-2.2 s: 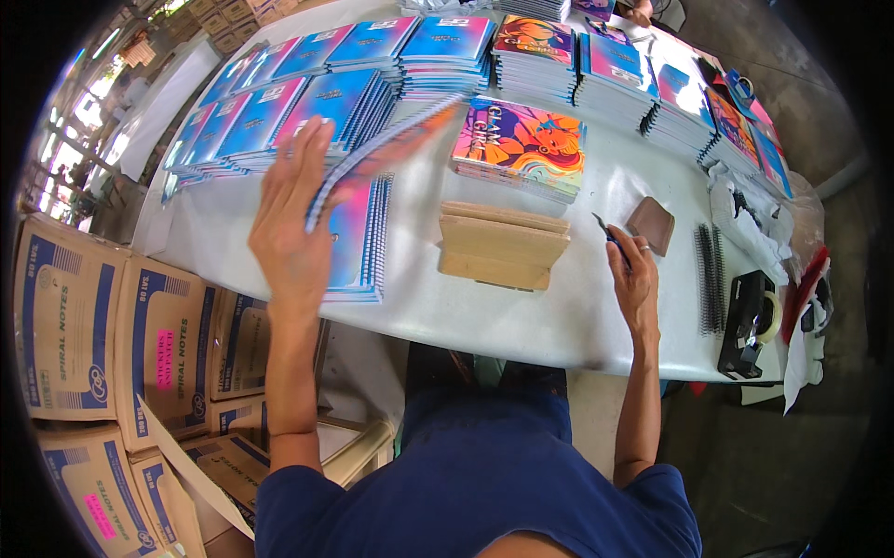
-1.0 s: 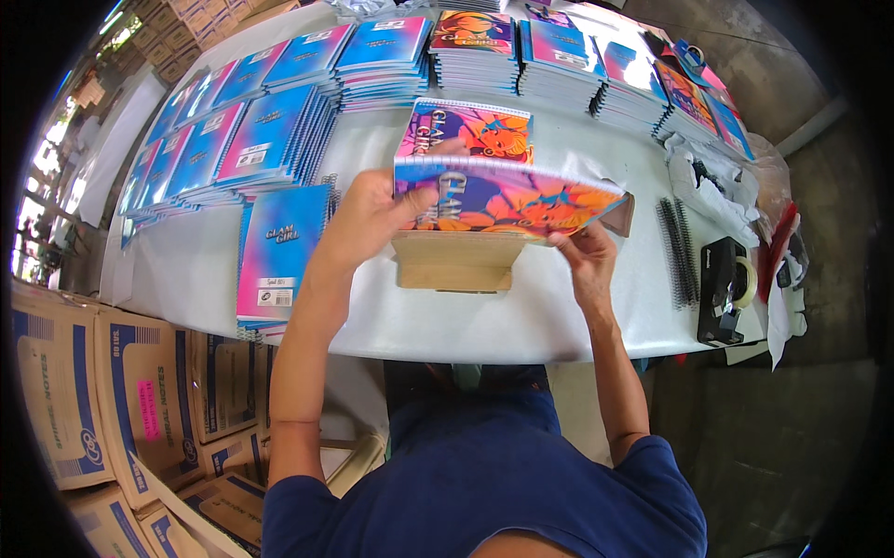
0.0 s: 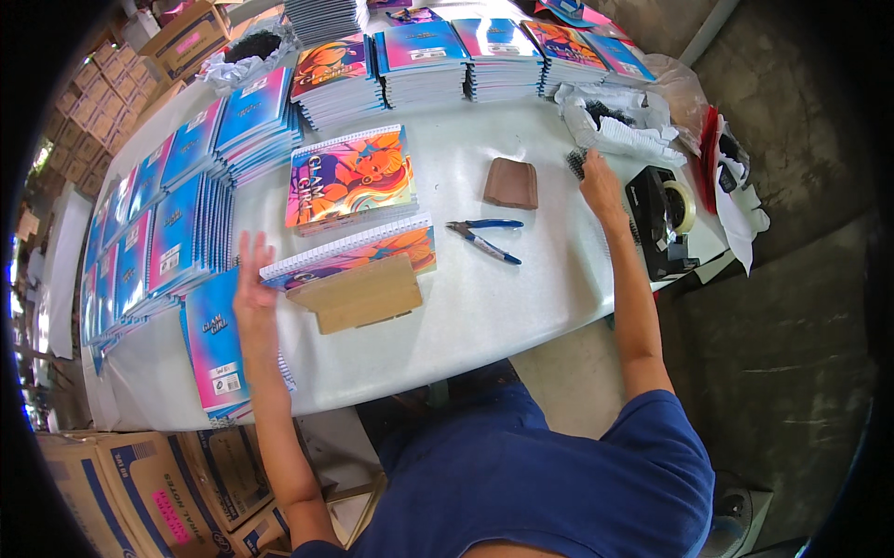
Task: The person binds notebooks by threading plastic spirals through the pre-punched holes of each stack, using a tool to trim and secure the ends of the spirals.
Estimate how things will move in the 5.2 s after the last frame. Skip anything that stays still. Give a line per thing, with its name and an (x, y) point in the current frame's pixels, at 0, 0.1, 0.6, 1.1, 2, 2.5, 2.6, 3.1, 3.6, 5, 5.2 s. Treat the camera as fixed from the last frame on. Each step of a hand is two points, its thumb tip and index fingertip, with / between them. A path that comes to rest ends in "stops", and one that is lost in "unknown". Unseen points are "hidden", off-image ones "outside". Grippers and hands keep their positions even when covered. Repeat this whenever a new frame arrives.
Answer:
blue and pink notebook with orange illustrated cover: (356, 255) (356, 255) (318, 268) (319, 269) (315, 272) (376, 255) (373, 254) (364, 260) (363, 256) stops
brown rubber pad: (511, 183) (511, 183) (511, 183) (511, 183) (431, 209) (418, 203) (438, 194) (396, 210) (355, 224) (326, 220) (304, 236)
black plastic spiral coil: hidden (595, 201) (519, 215) (507, 217) (466, 228) (452, 220) (448, 220) (435, 228) (428, 221) (374, 232) (363, 234)
left hand: (273, 285)/(250, 235) (266, 276)/(220, 223) (421, 233)/(416, 191) (430, 240)/(429, 194) (423, 248)/(383, 161) (406, 251)/(374, 168) (403, 250)/(374, 169) (390, 253)/(354, 174) (370, 257)/(326, 183) (314, 266)/(247, 226) (312, 265)/(248, 227)
right hand: (586, 168)/(587, 159) (583, 160)/(586, 150) (452, 215)/(443, 210) (454, 227)/(448, 212) (449, 208)/(435, 205) (438, 194)/(424, 204) (444, 191)/(430, 202) (434, 172)/(409, 185) (387, 200)/(384, 207) (342, 212)/(342, 217) (328, 214)/(332, 224)

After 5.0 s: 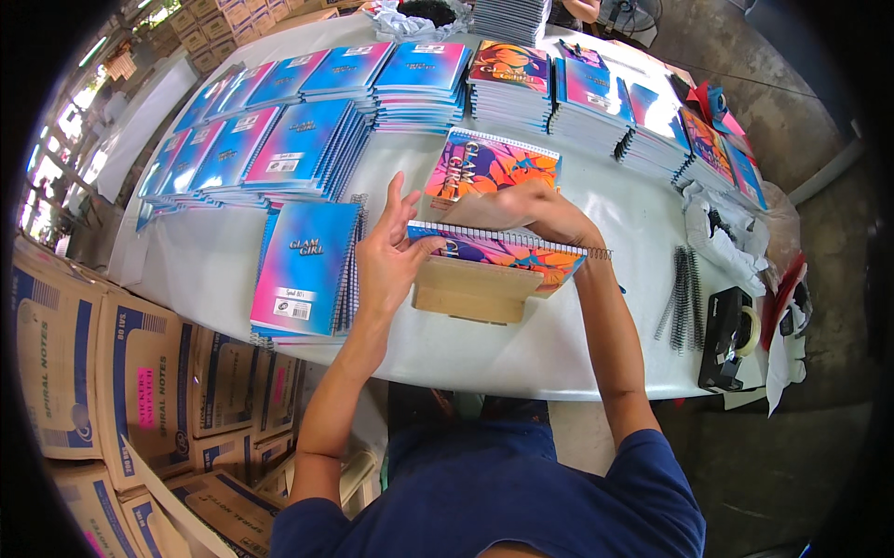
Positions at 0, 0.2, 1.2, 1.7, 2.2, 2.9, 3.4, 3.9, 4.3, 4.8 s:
blue and pink notebook with orange illustrated cover: (492, 255) (492, 255) (455, 238) (451, 239) (303, 247) (270, 266) (308, 276) stops
blue and pink notebook with orange illustrated cover: (494, 167) (494, 167) (494, 167) (494, 167) (494, 167) (494, 167) (476, 159) (508, 161) (500, 171) (521, 215)
blue-handled cutting pliers: hidden hidden (550, 325) (511, 341) (582, 272) stops
brown rubber pad: (485, 209) (462, 213) (626, 252) stops
black plastic spiral coil: (510, 240) (503, 238) (504, 250) (502, 251) (338, 242) (218, 292) (367, 268) (356, 269) stops
left hand: (446, 243)/(398, 174) (445, 241)/(397, 175) (474, 295)/(489, 247) (463, 288)/(493, 247) (300, 289)/(311, 240) (206, 236)/(217, 200) (276, 252)/(269, 218) (361, 208)/(371, 162) (437, 181)/(397, 131) (438, 208)/(461, 167)
right hand: (496, 209)/(486, 212) (487, 205)/(477, 215) (547, 334)/(552, 301) (518, 347)/(505, 326) (587, 273)/(588, 255) (335, 299)/(309, 280) (520, 173)/(553, 161) (542, 179)/(564, 183) (550, 188)/(562, 180) (569, 242)/(577, 220)

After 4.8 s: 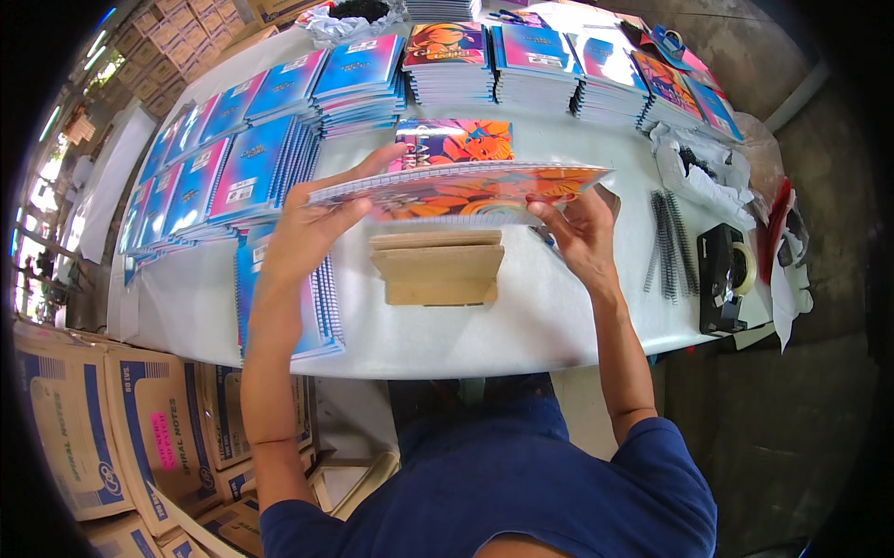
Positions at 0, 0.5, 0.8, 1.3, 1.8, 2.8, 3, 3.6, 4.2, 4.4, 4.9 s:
blue and pink notebook with orange illustrated cover: (461, 191) (460, 216) (460, 224) (450, 236) (450, 237) (450, 237) (450, 237) (411, 244) (411, 244) (422, 252) (422, 253)
black plastic spiral coil: hidden hidden hidden hidden hidden (676, 241) (673, 233) (597, 244) (600, 233) stops
left hand: (376, 203)/(392, 157) (375, 224)/(408, 172) (387, 225)/(408, 175) (400, 248)/(343, 187) (373, 255)/(315, 207) (414, 233)/(376, 165) (493, 235)/(480, 162) (524, 237)/(520, 192) (523, 246)/(523, 202) (509, 263)/(525, 222) (503, 265)/(526, 220)
right hand: (525, 208)/(529, 183) (528, 224)/(529, 214) (524, 232)/(525, 222) (498, 267)/(519, 215) (636, 203)/(647, 196) (670, 190)/(670, 184) (661, 181)/(659, 171) (559, 225)/(542, 221) (558, 222)/(533, 215) (559, 236)/(540, 228) (555, 254)/(542, 248)

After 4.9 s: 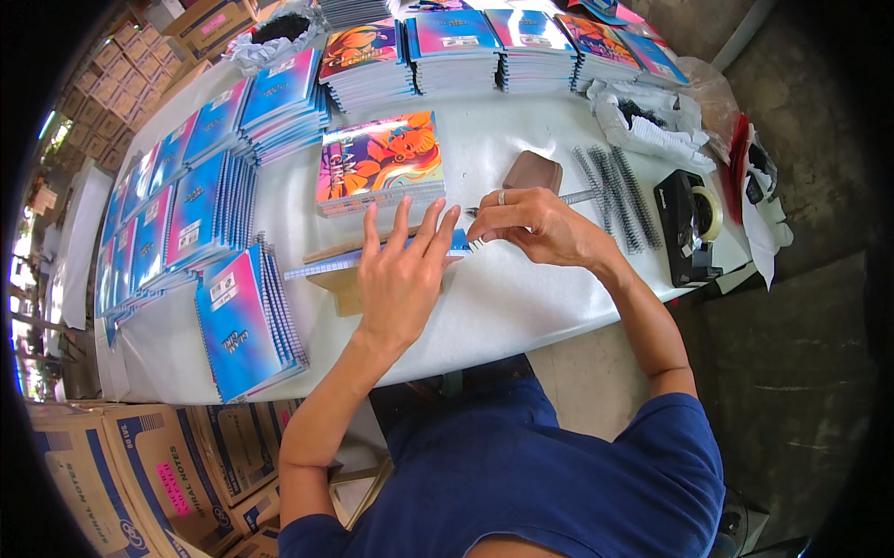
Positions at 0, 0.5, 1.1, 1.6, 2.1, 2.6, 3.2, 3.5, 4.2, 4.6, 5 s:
blue and pink notebook with orange illustrated cover: (356, 262) (350, 257) (356, 256) (339, 255) (393, 245) (379, 247) stops
brown rubber pad: (534, 174) (534, 174) (534, 174) (474, 197) (438, 203) (410, 204) (418, 183) (378, 208) (342, 223) (332, 202) (363, 180)
black plastic spiral coil: (535, 208) (530, 220) (507, 239) (508, 218) (463, 213) (454, 217) (424, 215) (422, 215) (380, 233) (355, 233) (360, 235)
left hand: (440, 257)/(451, 208) (455, 233)/(446, 188) (471, 244)/(461, 195) (453, 239)/(427, 152) (428, 239)/(393, 153) (409, 244)/(374, 160) (400, 242)/(355, 161) (387, 244)/(343, 166) (342, 255)/(260, 204) (333, 253)/(255, 214) (317, 248)/(307, 211)
right hand: (489, 236)/(473, 233) (482, 223)/(480, 207) (491, 226)/(492, 216) (495, 194)/(467, 180) (465, 195)/(445, 194) (448, 196)/(433, 195) (437, 163)/(411, 182) (415, 181)/(400, 197) (371, 209)/(369, 216) (367, 152)/(350, 179) (391, 175)/(387, 173)

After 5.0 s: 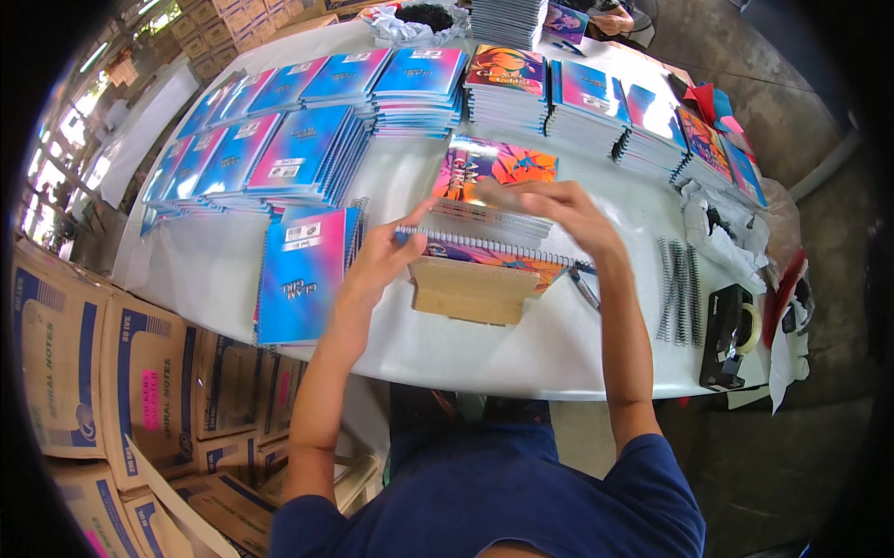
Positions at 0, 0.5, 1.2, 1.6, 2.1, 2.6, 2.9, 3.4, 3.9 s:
blue and pink notebook with orange illustrated cover: (486, 257) (486, 234) (484, 245) (381, 210) (307, 266) stops
notebook with orange illustrated cover: (497, 172) (497, 172) (497, 172) (497, 172) (498, 176) (517, 192) (524, 240) (515, 241) (494, 255)
blue-handled cutting pliers: (583, 285) (584, 278) (535, 345) (588, 272) (589, 286) stops
brown rubber pad: (506, 197) (643, 246) stops
black plastic spiral coil: (494, 244) (513, 230) (544, 270) (388, 205) (354, 268) (362, 261) stops
left hand: (434, 237)/(430, 198) (453, 269)/(459, 202) (501, 304)/(525, 263) (370, 242)/(370, 182) (344, 322)/(334, 265) (437, 183)/(428, 157) (444, 226)/(458, 204) (441, 230)/(451, 198) (401, 245)/(356, 200)
right hand: (526, 202)/(514, 198) (592, 288)/(601, 266) (532, 362)/(535, 331) (586, 286)/(592, 266) (545, 187)/(566, 196) (576, 214)/(585, 211) (577, 266)/(585, 248) (558, 270)/(563, 251) (640, 257)/(647, 246)

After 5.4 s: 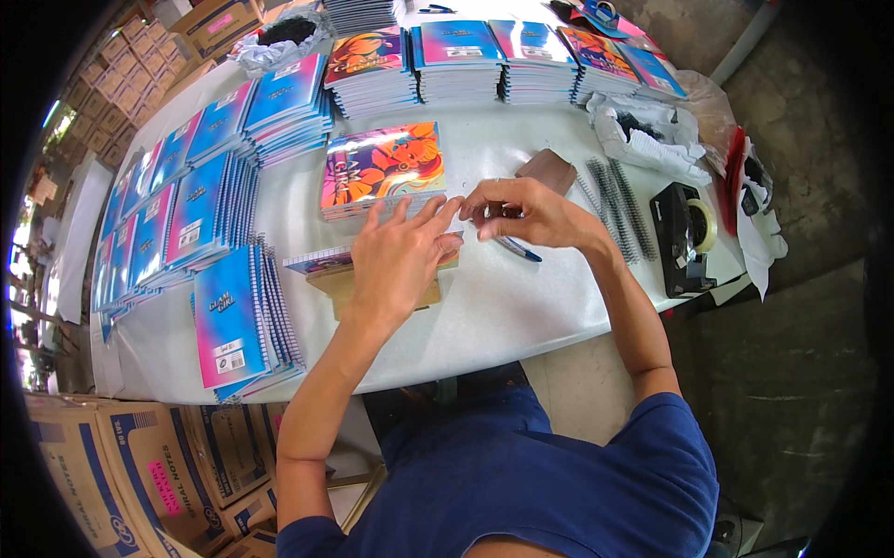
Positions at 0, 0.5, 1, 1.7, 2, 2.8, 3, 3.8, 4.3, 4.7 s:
notebook with orange illustrated cover: (346, 261) (347, 261) (348, 262) (348, 261) (355, 259) (338, 261) (401, 251) (383, 251) stops
brown rubber pad: (548, 173) (548, 173) (548, 173) (548, 173) (548, 173) (450, 209) (436, 210) (422, 193) (399, 198) (372, 206)
black plastic spiral coil: (531, 213) (534, 215) (524, 211) (520, 230) (516, 224) (479, 224) (477, 226) (467, 215) (441, 221) (418, 227)
left hand: (457, 242)/(457, 197) (456, 243)/(455, 197) (456, 249)/(451, 201) (452, 240)/(447, 194) (464, 245)/(460, 195) (450, 246)/(422, 157) (440, 246)/(405, 155) (404, 248)/(366, 169) (383, 252)/(340, 175) (364, 258)/(318, 182)
right hand: (479, 225)/(472, 220) (477, 228)/(474, 215) (472, 234)/(464, 225) (487, 243)/(471, 221) (479, 235)/(470, 226) (480, 211)/(448, 201) (470, 213)/(445, 202) (467, 178)/(430, 185) (408, 203)/(388, 206) (389, 203)/(372, 207)

